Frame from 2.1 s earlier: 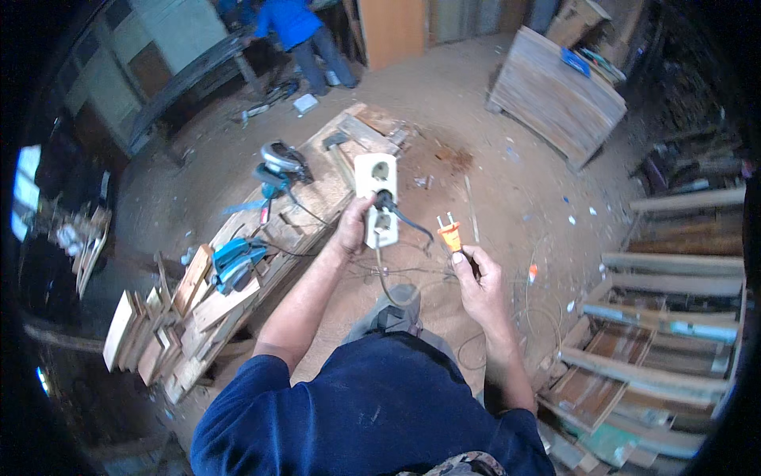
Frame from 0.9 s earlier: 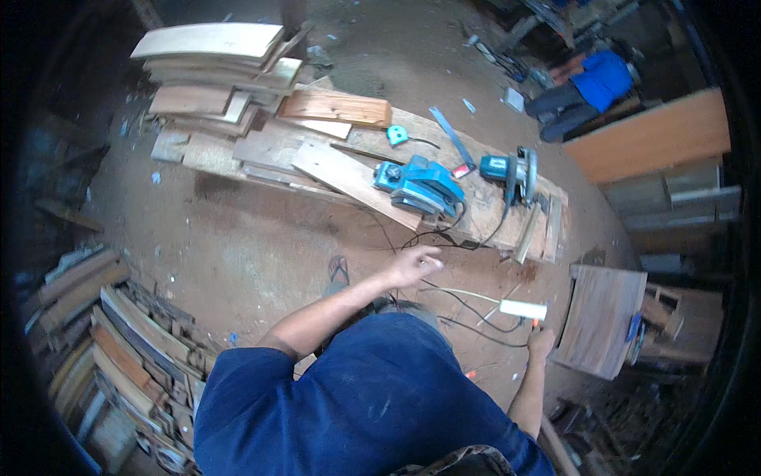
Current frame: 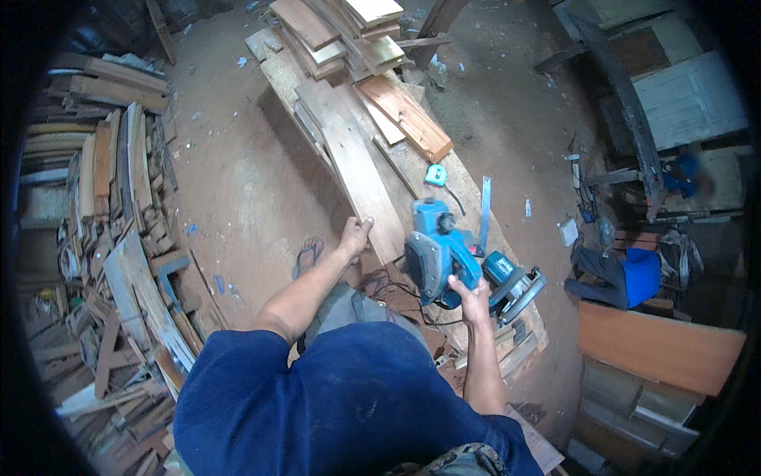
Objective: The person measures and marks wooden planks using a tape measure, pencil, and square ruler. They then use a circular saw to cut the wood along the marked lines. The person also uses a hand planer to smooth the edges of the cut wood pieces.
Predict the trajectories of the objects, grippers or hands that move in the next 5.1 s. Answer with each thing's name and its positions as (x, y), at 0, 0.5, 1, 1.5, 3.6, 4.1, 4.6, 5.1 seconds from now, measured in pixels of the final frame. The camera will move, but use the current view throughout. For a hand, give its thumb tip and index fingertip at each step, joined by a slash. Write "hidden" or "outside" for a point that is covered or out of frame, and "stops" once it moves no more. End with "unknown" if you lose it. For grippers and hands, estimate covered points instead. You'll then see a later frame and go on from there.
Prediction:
blue electric hand planer: (442, 256) (484, 291) (466, 286) (466, 293) (390, 207) (376, 182) (368, 178) (359, 164)
pale wooden plank: (366, 199) (382, 213) (389, 212) (396, 202) (370, 174) (374, 175) (389, 203) (393, 210)
left hand: (368, 218)/(363, 223) (377, 241)/(373, 242) (392, 236)/(372, 222) (371, 191)/(349, 175) (363, 148)/(355, 147) (342, 142)/(338, 143) (409, 258)/(379, 241) (410, 260)/(382, 243)
right hand: (447, 279)/(454, 265) (484, 309)/(491, 299) (476, 310)/(482, 303) (490, 318)/(480, 313) (400, 222)/(404, 225) (380, 187)/(387, 197) (370, 174)/(377, 185) (357, 151)/(363, 169)

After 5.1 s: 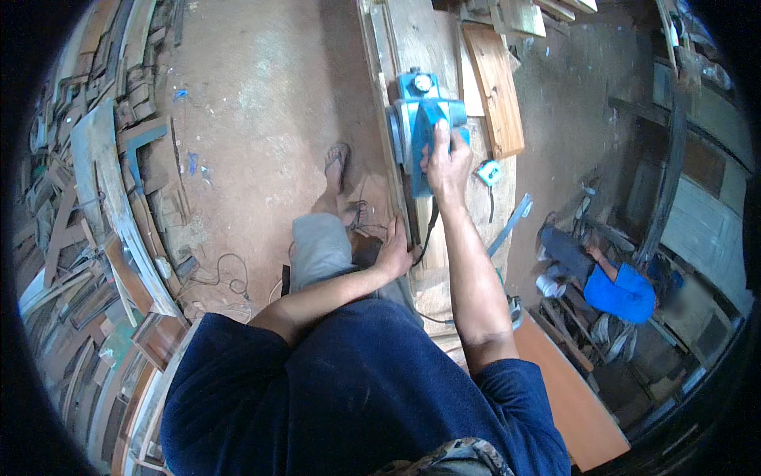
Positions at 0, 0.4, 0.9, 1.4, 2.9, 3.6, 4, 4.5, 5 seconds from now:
blue electric hand planer: (428, 131) (420, 100) (430, 144) (438, 210) (438, 298) (436, 227) (442, 189) (436, 182) (432, 132)
pale wooden plank: (428, 184) (427, 184) (430, 191) (430, 160) (427, 185) (430, 157) (425, 137) (435, 139) (435, 139)
left hand: (419, 247)/(397, 212) (418, 247)/(396, 212) (399, 214)/(386, 193) (422, 103)/(417, 84) (435, 101)/(429, 79) (422, 96)/(424, 79) (404, 245)/(399, 227) (371, 116)/(369, 106) (389, 60)/(389, 53)
right hand: (440, 121)/(430, 140) (430, 85)/(427, 102) (440, 131)/(432, 148) (451, 215)/(441, 224) (440, 325)/(438, 315) (448, 238)/(439, 240) (475, 201)/(458, 203) (450, 193)/(443, 194) (451, 135)/(439, 147)

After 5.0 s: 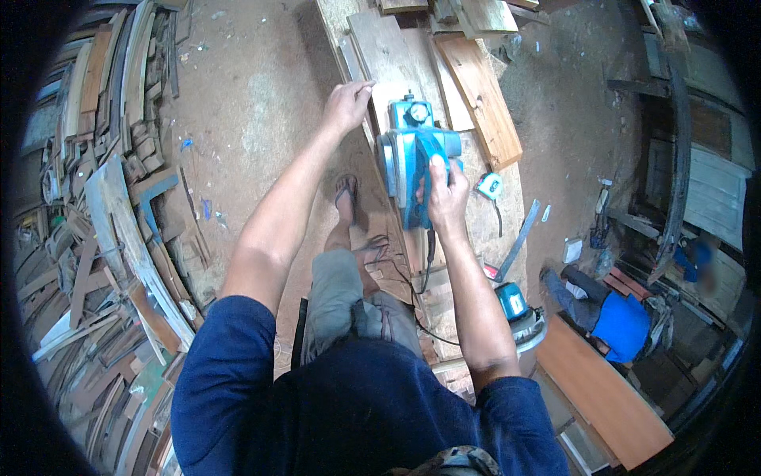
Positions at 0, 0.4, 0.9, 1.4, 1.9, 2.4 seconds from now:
blue electric hand planer: (417, 158) (405, 117) (406, 108) (474, 305) (486, 344) (471, 342)
pale wooden plank: (410, 173) (414, 194) (419, 188) (417, 173) (427, 221) (428, 229)
left hand: (369, 91)/(369, 83) (405, 227)/(394, 218) (395, 212)/(388, 210) (437, 173)/(400, 136) (449, 221)/(404, 186) (408, 160)/(399, 135)
right hand: (435, 159)/(428, 172) (408, 100)/(412, 121) (414, 91)/(416, 113) (494, 316)/(489, 308) (507, 357)/(495, 353) (477, 362)/(473, 354)

